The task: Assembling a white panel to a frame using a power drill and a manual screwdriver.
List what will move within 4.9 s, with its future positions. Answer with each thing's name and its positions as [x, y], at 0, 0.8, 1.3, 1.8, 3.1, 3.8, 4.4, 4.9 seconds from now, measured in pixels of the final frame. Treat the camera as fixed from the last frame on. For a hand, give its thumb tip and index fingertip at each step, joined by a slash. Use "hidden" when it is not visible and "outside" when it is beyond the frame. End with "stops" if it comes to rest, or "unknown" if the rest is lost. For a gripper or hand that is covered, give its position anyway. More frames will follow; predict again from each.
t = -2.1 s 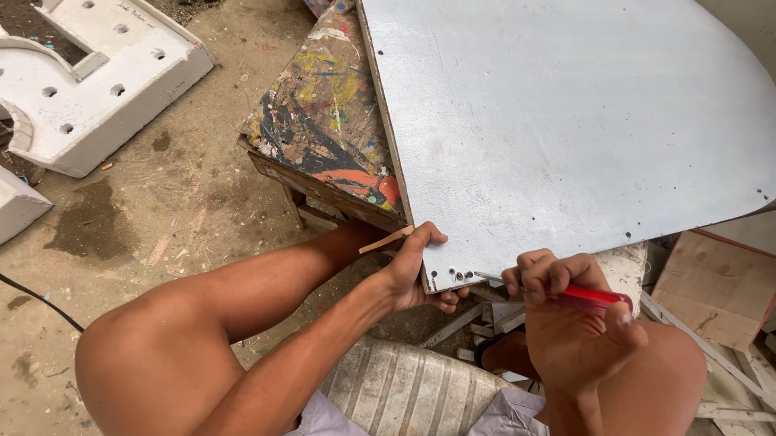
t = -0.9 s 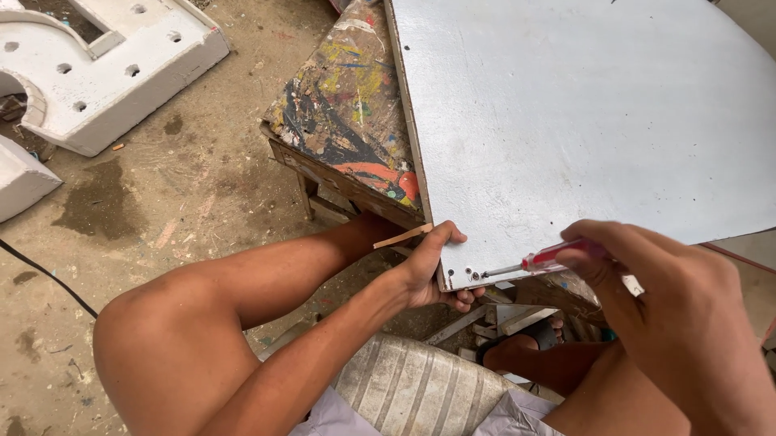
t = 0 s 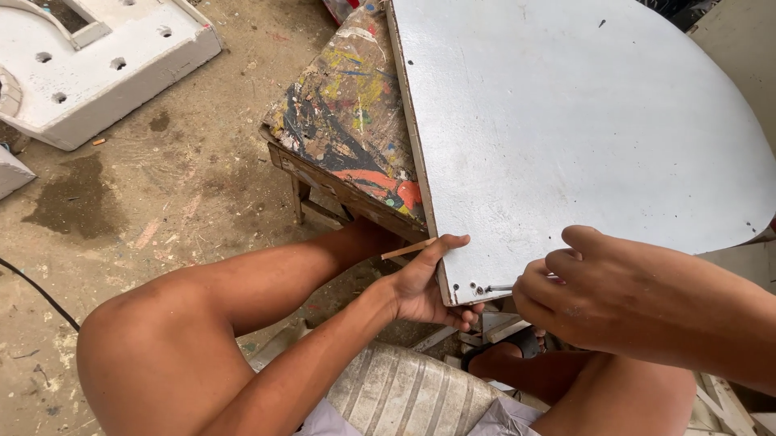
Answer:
white arched panel with frame: [570, 139] [553, 154] [551, 155] [558, 161] [561, 150] [554, 149] stops
red-handled screwdriver: [512, 287] [557, 312] [537, 312] [565, 313] [552, 304] [551, 301] [530, 298] [551, 302]
left hand: [468, 239]/[494, 291] [471, 261]/[489, 297] stops
right hand: [562, 289]/[554, 286] [557, 310]/[592, 336] [585, 326]/[575, 332] [569, 297]/[578, 323] [582, 329]/[575, 317] [551, 284]/[549, 306] [565, 327]/[543, 313] [556, 321]/[556, 313]

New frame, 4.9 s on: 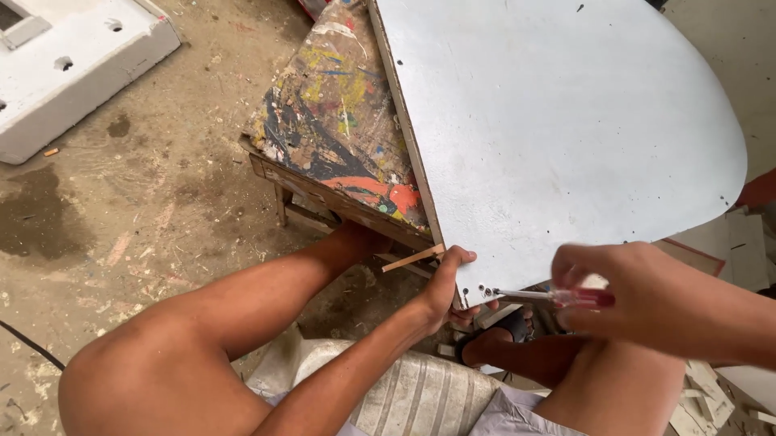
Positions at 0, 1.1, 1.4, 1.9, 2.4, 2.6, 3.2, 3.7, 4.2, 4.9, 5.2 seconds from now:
white arched panel with frame: [548, 139] [574, 148] [577, 148] [583, 150] [582, 145] [573, 140] [551, 140] stops
red-handled screwdriver: [558, 297] [559, 293] [566, 291] [562, 285] [551, 294] [537, 291] [552, 294] [567, 305] [562, 296] [529, 293] [563, 302]
left hand: [473, 252]/[493, 283] [473, 249]/[498, 281] [476, 250]/[499, 282] [479, 252]/[486, 272] [487, 255]/[494, 273] [482, 251]/[490, 267] [478, 255]/[485, 255] [481, 255]/[484, 255] [476, 250]/[484, 252] [477, 251]/[483, 254] [475, 248]/[484, 269]
right hand: [564, 316]/[563, 307] [584, 312]/[609, 304] [597, 291]/[622, 280] [573, 286]/[610, 300] [604, 304]/[589, 300] [585, 306]/[593, 298] [557, 295]/[570, 288] [576, 311]/[600, 342] [626, 337]/[554, 301] [566, 314]/[554, 310] [567, 298]/[582, 310]

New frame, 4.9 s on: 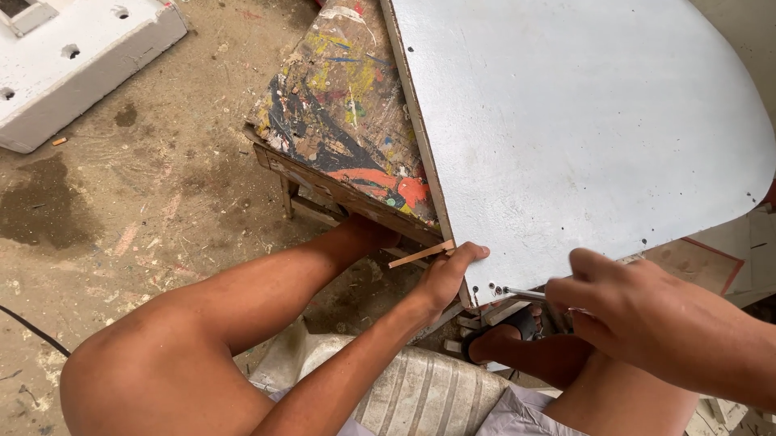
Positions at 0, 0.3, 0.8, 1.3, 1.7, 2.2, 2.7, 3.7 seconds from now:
white arched panel with frame: [567, 139] [565, 134] [568, 138] [566, 136] [565, 140] [584, 141] [626, 136] [684, 120]
red-handled screwdriver: [540, 294] [575, 304] [553, 296] [554, 303] [560, 300] [543, 296] [553, 304] hidden
left hand: [484, 250]/[491, 252] [483, 247]/[492, 268] [482, 248]/[492, 253] [483, 247]/[483, 271] [483, 249]/[492, 255] [491, 250]/[483, 246] [508, 259]/[473, 288] [556, 294]/[554, 291]
right hand: [578, 316]/[566, 313] [580, 300]/[596, 314] [611, 319]/[580, 319] [610, 328]/[566, 312] [624, 336]/[567, 309] [588, 329]/[556, 315] [589, 312]/[589, 314] [577, 297]/[595, 295]

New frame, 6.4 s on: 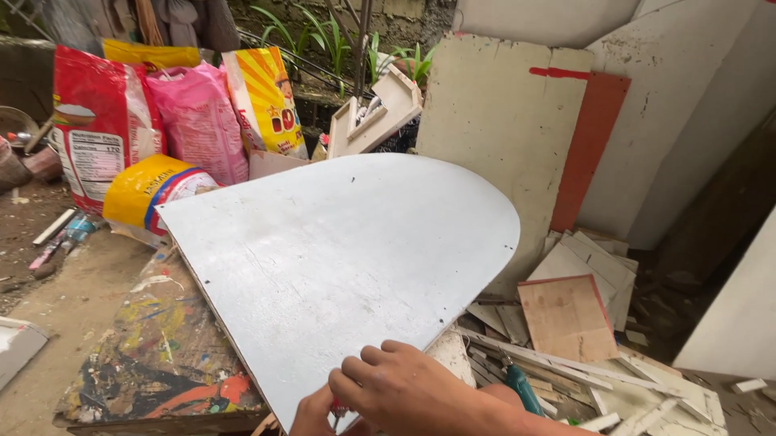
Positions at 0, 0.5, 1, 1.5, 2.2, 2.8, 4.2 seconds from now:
white arched panel with frame: [346, 260] [341, 258] [337, 256] [334, 242] [335, 240] [341, 238] [341, 238]
red-handled screwdriver: [338, 409] [333, 391] [313, 377] [253, 350] [214, 342] hidden [203, 337]
right hand: [347, 395]/[355, 394] [365, 364]/[340, 375] [365, 350]/[324, 349] [293, 332]/[268, 326] [248, 320]/[230, 326] [181, 309]/[218, 321] [213, 331]/[212, 321]

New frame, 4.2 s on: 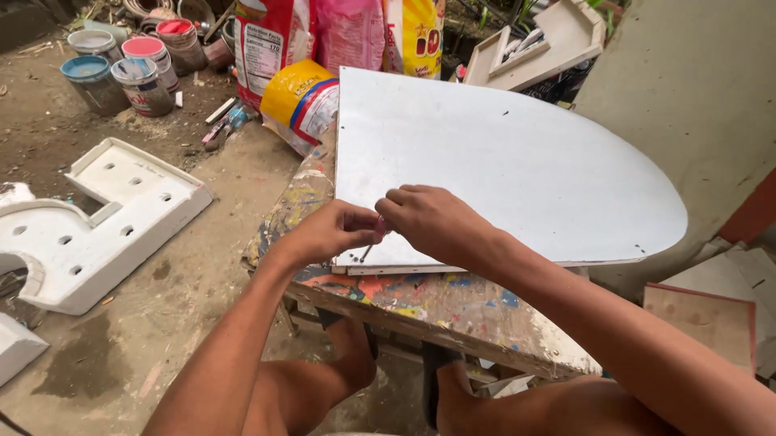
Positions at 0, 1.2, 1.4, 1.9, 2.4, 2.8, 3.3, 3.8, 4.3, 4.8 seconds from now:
white arched panel with frame: [491, 176] [491, 176] [491, 176] [491, 176] [491, 176] [491, 176] [491, 176] [491, 176] [478, 177] [472, 178]
red-handled screwdriver: [378, 230] [367, 232] [369, 227] [363, 219] [360, 230] [368, 217] [366, 220] [365, 229] [552, 171] [627, 302]
left hand: [384, 241]/[395, 233] [379, 243]/[384, 230] [390, 230]/[380, 216] [373, 226]/[367, 225] [386, 241]/[363, 226] [374, 228]/[373, 237] [377, 234]/[382, 238] [378, 249]/[386, 236] [349, 232]/[327, 232] [383, 227]/[368, 233]
right hand: [388, 227]/[388, 218] [364, 216]/[385, 209] [366, 197]/[396, 217] [375, 215]/[373, 211] [348, 210]/[381, 217] [356, 217]/[369, 208] [370, 216]/[388, 217] [353, 214]/[382, 227] [590, 147]/[583, 155] [635, 251]/[626, 276]

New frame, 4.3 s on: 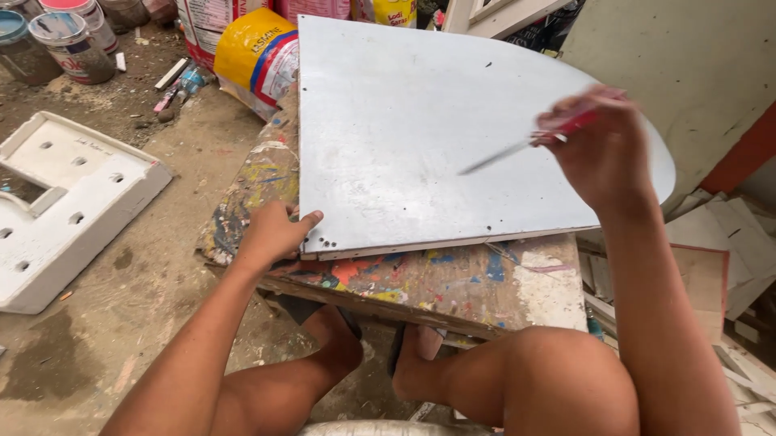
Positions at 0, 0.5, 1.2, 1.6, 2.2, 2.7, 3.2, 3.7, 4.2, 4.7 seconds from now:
white arched panel with frame: [461, 139] [456, 139] [450, 131] [457, 140] [461, 168] [460, 163] [460, 163] [457, 161] [455, 161] [446, 168]
red-handled screwdriver: [546, 133] [616, 267] [639, 261] [643, 259] [628, 297] [627, 296] [623, 292] [624, 272] [618, 275] [627, 291]
left hand: [318, 212]/[294, 212] [354, 207]/[339, 213] [256, 150]/[261, 143] [232, 142]/[247, 150] [291, 262]/[280, 246] [285, 278]/[255, 245] [284, 274]/[244, 259] [358, 274]/[352, 294] [358, 273]/[347, 303] [337, 276]/[329, 289]
right hand: [591, 102]/[583, 112] [628, 213]/[615, 239] [636, 202]/[636, 226] [641, 206]/[636, 230] [613, 257]/[616, 269] [620, 253]/[628, 267] [621, 253]/[621, 266] [593, 257]/[601, 268] [590, 259]/[594, 269] [643, 257]/[620, 267]

